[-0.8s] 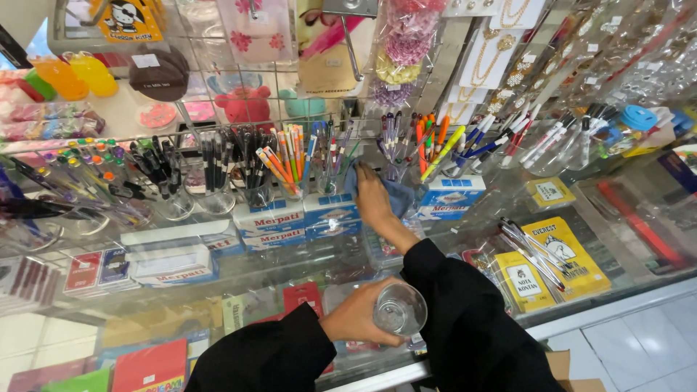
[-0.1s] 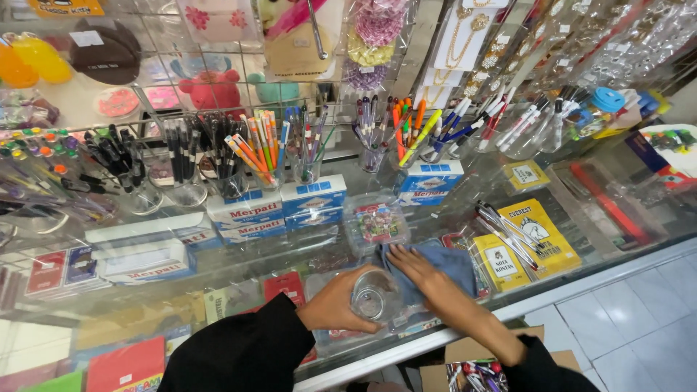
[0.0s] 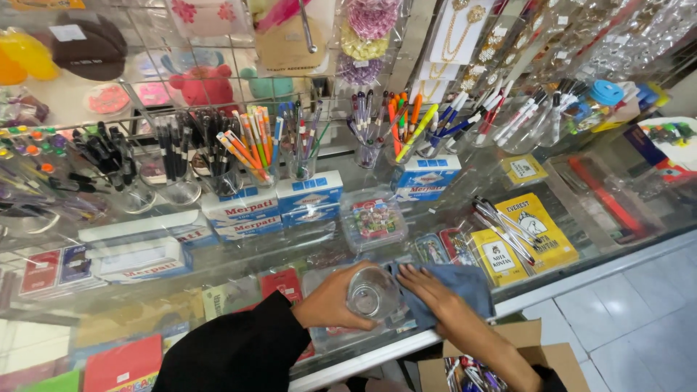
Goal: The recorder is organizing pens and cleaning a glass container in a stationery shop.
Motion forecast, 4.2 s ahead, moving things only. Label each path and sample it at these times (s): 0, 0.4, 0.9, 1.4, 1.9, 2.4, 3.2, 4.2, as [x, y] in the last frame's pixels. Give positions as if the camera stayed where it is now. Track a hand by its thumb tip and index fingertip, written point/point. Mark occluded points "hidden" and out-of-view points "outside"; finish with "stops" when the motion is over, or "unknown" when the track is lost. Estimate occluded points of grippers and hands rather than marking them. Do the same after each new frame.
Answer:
clear glass cup: [370, 293] [372, 295] [382, 314] outside outside outside outside outside
blue-grey cleaning cloth: [452, 290] [474, 385] [464, 367] outside outside outside outside outside
left hand: [374, 326]/[385, 276] [375, 329]/[387, 278] [389, 336]/[397, 288] outside/[465, 384] outside outside outside outside
right hand: [439, 322]/[400, 273] outside/[455, 361] [463, 368]/[464, 340] outside/[548, 390] outside outside outside outside

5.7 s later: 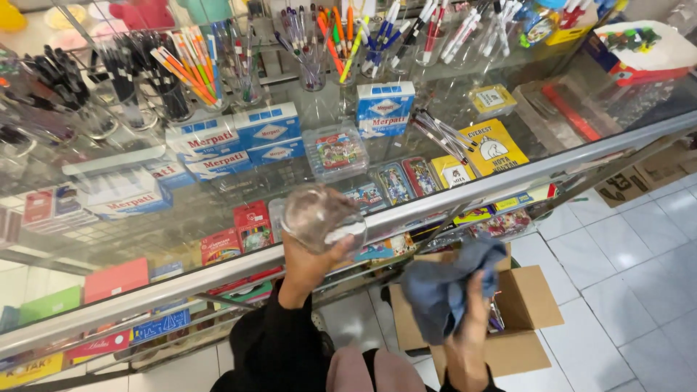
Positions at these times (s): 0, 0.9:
clear glass cup: [321, 220] [402, 296]
blue-grey cleaning cloth: [446, 285] [420, 296]
left hand: [356, 242]/[331, 191] [423, 333]/[413, 267]
right hand: [480, 280]/[466, 261] [433, 301]/[407, 292]

